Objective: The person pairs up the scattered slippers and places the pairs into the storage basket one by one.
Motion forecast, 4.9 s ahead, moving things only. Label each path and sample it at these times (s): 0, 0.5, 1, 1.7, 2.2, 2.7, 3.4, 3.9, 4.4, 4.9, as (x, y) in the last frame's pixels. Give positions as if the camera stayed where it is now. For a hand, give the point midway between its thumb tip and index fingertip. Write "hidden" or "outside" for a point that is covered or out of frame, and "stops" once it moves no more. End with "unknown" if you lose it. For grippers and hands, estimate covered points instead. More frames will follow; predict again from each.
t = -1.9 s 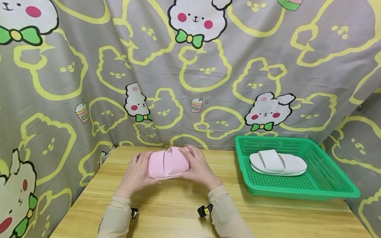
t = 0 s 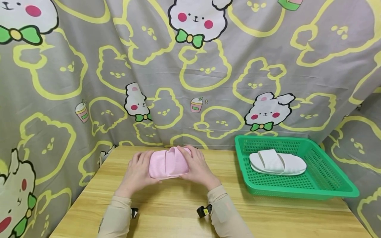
pair of pink slippers: (168, 163) (168, 164) (167, 163) (168, 162) (169, 161) (170, 160) (172, 156) (177, 156) (184, 155) (192, 155)
left hand: (157, 168) (157, 168) (157, 167) (158, 166) (156, 163) (154, 163) stops
right hand: (178, 163) (178, 163) (178, 164) (179, 162) (182, 160) (183, 160) (186, 156) (191, 157) (198, 156) (206, 155)

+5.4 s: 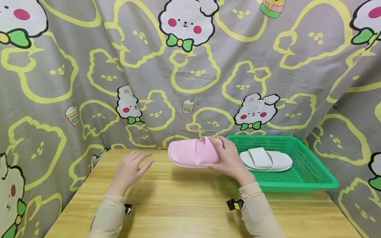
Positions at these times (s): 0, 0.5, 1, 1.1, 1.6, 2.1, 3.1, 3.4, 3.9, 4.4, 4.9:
pair of pink slippers: (196, 153) (209, 152) (222, 151) (224, 151) (229, 150) (236, 150) (250, 151) (254, 152) (257, 152) (257, 153) (260, 154)
left hand: (152, 159) (159, 155) (166, 153) (168, 153) (174, 151) (180, 151) (194, 152) (199, 153) (205, 154) (209, 154) (213, 154)
right hand: (209, 153) (222, 153) (236, 152) (238, 152) (244, 152) (251, 152) (266, 153) (270, 154) (274, 154) (274, 154) (277, 155)

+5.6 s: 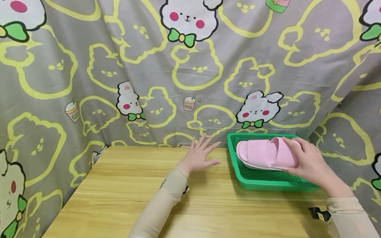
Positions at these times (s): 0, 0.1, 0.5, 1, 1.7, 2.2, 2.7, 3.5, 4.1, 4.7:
pair of pink slippers: (268, 153) (269, 153) (271, 154) (272, 156) (271, 160) (270, 161) (270, 163) (269, 164) stops
left hand: (221, 152) (223, 153) (229, 157) (235, 158) unknown
right hand: (286, 156) (288, 156) (290, 156) (291, 158) (288, 161) (286, 162) (285, 164) stops

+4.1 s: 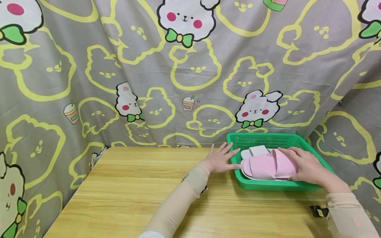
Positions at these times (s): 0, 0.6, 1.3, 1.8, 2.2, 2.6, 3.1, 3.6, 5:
right hand: (285, 165) (284, 166) (284, 168) (282, 169) (279, 169) (278, 169) (276, 167) (276, 164) (278, 165)

